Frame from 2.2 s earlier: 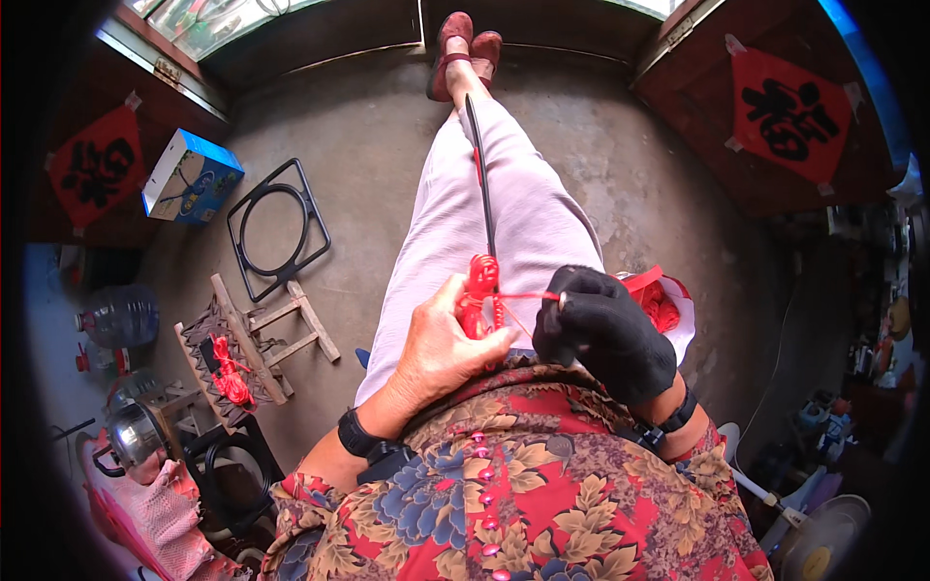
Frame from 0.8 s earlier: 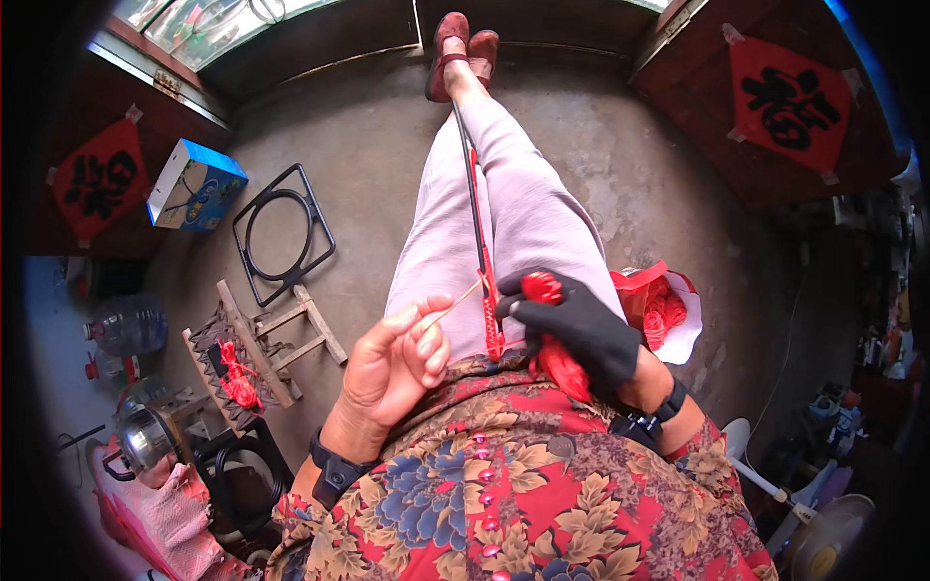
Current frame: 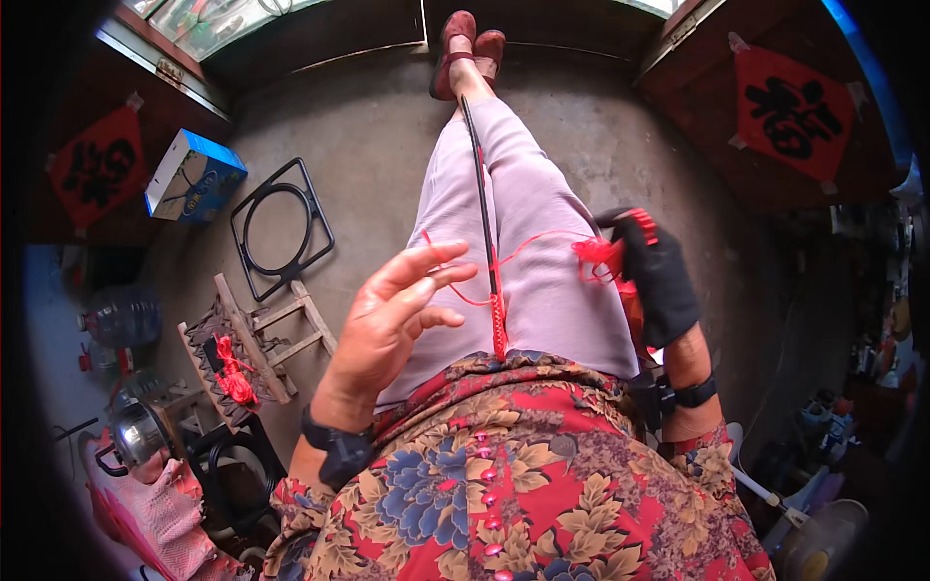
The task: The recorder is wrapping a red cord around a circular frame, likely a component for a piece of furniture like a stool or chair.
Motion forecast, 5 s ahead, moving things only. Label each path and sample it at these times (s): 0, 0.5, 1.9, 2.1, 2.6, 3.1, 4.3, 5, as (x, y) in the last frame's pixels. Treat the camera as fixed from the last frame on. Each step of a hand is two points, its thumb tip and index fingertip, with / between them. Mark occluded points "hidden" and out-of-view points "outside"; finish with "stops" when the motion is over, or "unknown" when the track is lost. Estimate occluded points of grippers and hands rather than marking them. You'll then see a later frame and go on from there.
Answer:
red cord bundle: (613, 250) (466, 297) (377, 248) (461, 288) (525, 265) (573, 307) (484, 299) (342, 282)
left hand: (435, 283)/(458, 261) (446, 293)/(454, 279) (394, 271)/(388, 243) (442, 305)/(446, 288) (470, 288)/(471, 254) (336, 296)/(397, 276) (467, 304)/(468, 287) (337, 261)/(356, 238)
right hand: (613, 233)/(600, 229) (533, 271)/(529, 237) (567, 253)/(561, 233) (511, 305)/(508, 287) (554, 267)/(548, 254) (556, 299)/(541, 289) (525, 282)/(513, 255) (569, 261)/(558, 270)

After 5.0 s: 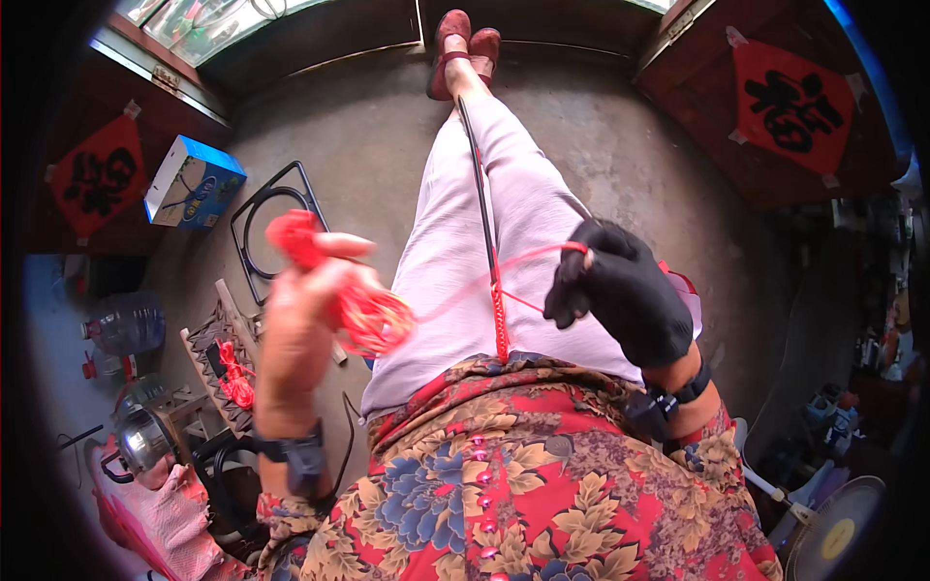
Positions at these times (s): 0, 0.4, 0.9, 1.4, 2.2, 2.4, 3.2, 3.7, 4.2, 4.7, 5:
red cord bundle: (341, 288) (477, 297) (464, 297) (631, 308) (550, 335) (590, 286) (415, 265) (312, 255) (479, 314) (459, 284) (456, 274)
black frame partly wrapped in red cord: (487, 232) (487, 232) (485, 233) (489, 234) (468, 245) (488, 235) stops
left hand: (336, 267)/(355, 243) (498, 324)/(486, 277) (446, 311)/(459, 288) (483, 313)/(513, 261) (403, 395)/(415, 403) (392, 323)/(425, 306) (394, 271)/(411, 256) (275, 254)/(303, 226) (491, 316)/(477, 286) (434, 300)/(440, 288) (478, 315)/(486, 303)
right hand: (570, 262)/(559, 272) (588, 298)/(584, 312) (506, 314)/(507, 302) (681, 297)/(661, 273) (521, 283)/(506, 292) (591, 234)/(567, 237) (543, 256)/(532, 230) (533, 239)/(519, 253) (567, 270)/(557, 285) (511, 304)/(506, 305) (508, 325)/(504, 304)

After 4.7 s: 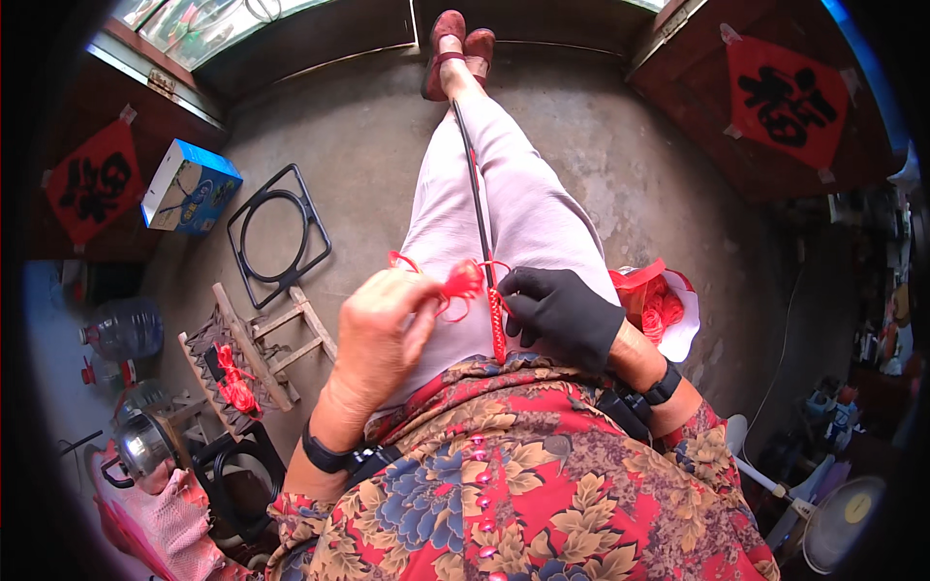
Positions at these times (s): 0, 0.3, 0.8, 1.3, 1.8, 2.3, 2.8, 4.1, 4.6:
red cord bundle: (453, 285) (451, 275) (586, 254) (553, 330) (496, 344) (491, 362) (553, 322) (493, 289) (487, 277)
black frame partly wrapped in red cord: (482, 232) (484, 235) (480, 236) (480, 236) (464, 243) (461, 249) (461, 238) stops
left hand: (429, 302)/(435, 289) (474, 315)/(481, 303) (457, 296)/(478, 261) (405, 291)/(448, 286) (432, 307)/(447, 315) (469, 316)/(478, 318) (436, 342)/(440, 349) (464, 310)/(474, 278) (479, 316)/(484, 301)
right hand: (506, 304)/(501, 305) (504, 325)/(499, 304) (636, 247)/(604, 234) (544, 293)/(522, 293) (472, 370)/(486, 352) (474, 386)/(483, 363) (560, 262)/(535, 277) (512, 268)/(505, 250) (498, 303)/(489, 249)

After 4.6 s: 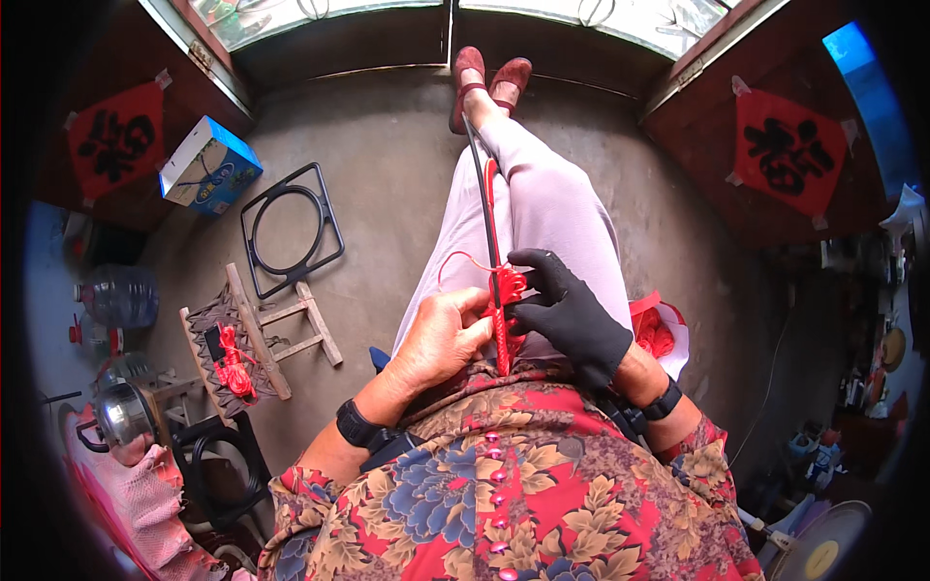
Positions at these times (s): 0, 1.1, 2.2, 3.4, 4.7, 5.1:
red cord bundle: (506, 288) (452, 296) (493, 297) (545, 336) (429, 303) (304, 378)
left hand: (494, 323)/(498, 310) (485, 327)/(468, 291) (477, 296)/(478, 273) (349, 399)/(375, 407) (407, 301)/(419, 278) (293, 350)/(309, 341)
right hand: (514, 311)/(510, 262) (579, 349)/(535, 377) (533, 300)/(538, 290) (525, 300)/(518, 307) (715, 502)/(663, 428) (484, 294)/(471, 292)

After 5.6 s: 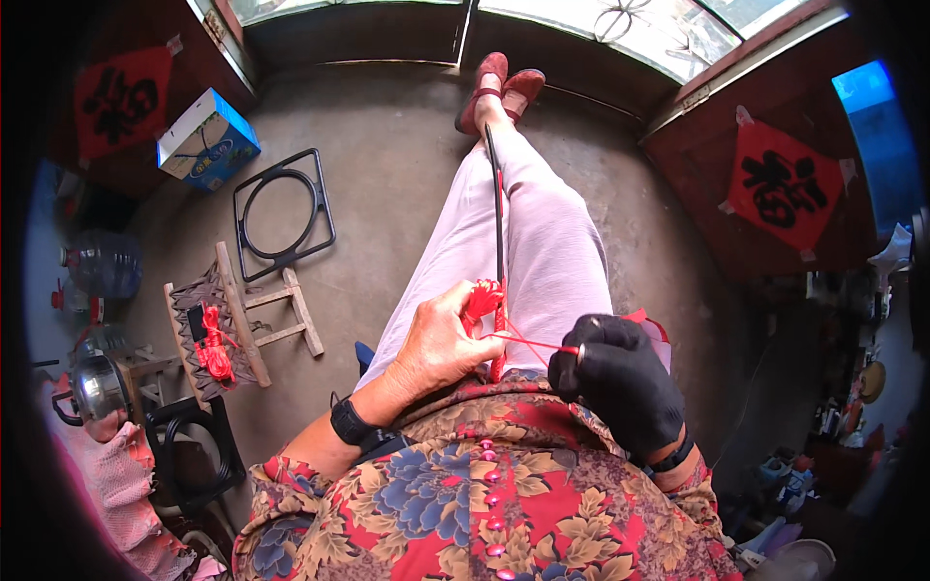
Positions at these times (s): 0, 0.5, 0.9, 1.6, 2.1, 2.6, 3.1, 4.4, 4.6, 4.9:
red cord bundle: (481, 302) (475, 308) (595, 335) (526, 334) (582, 297) (490, 320) (276, 296) (541, 301) (614, 439) (546, 352)
left hand: (505, 336)/(492, 302) (454, 316)/(464, 297) (472, 314)/(495, 270) (397, 378)/(411, 380) (434, 296)/(459, 281) (474, 316)/(478, 304) (266, 245)/(312, 238) (482, 314)/(486, 269) (461, 280)/(516, 266) (420, 292)/(452, 293)
right hand: (575, 344)/(568, 364) (513, 319)/(508, 294) (652, 365)/(640, 347) (495, 321)/(486, 316) (579, 268)/(568, 260) (526, 301)/(523, 267) (519, 277)/(515, 288) (568, 320)/(577, 312) (706, 407)/(666, 396) (524, 315)/(510, 310)

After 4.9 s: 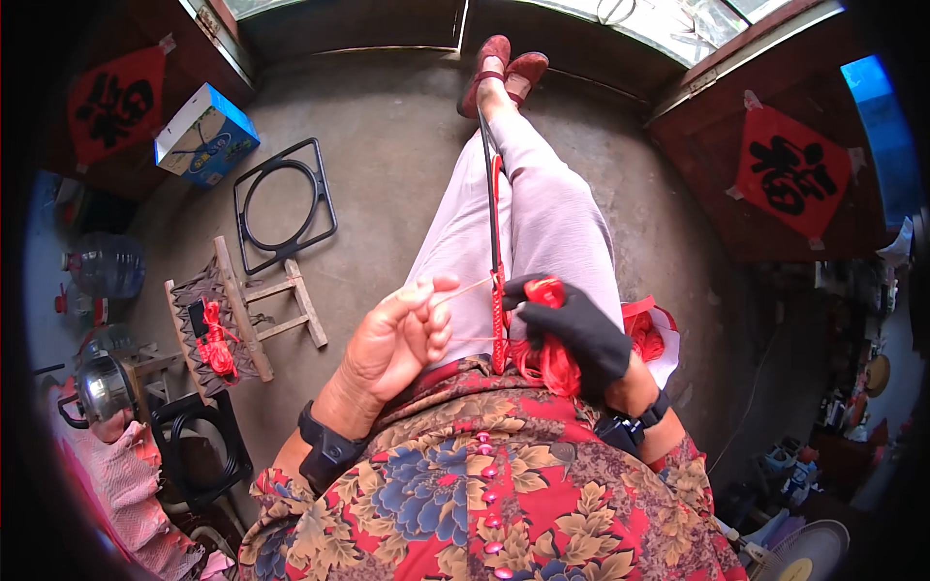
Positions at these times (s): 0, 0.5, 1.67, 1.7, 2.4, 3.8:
red cord bundle: (549, 341) (606, 272) (383, 234) (359, 227) (477, 278) (641, 320)
left hand: (418, 283)/(451, 282) (414, 330)/(427, 342) (377, 236)/(396, 225) (336, 223)/(363, 208) (498, 310)/(480, 269) (367, 242)/(428, 236)
right hand: (525, 304)/(512, 299) (650, 226)/(617, 226) (535, 266)/(551, 218) (531, 262)/(551, 208) (579, 308)/(574, 313) (638, 307)/(598, 288)

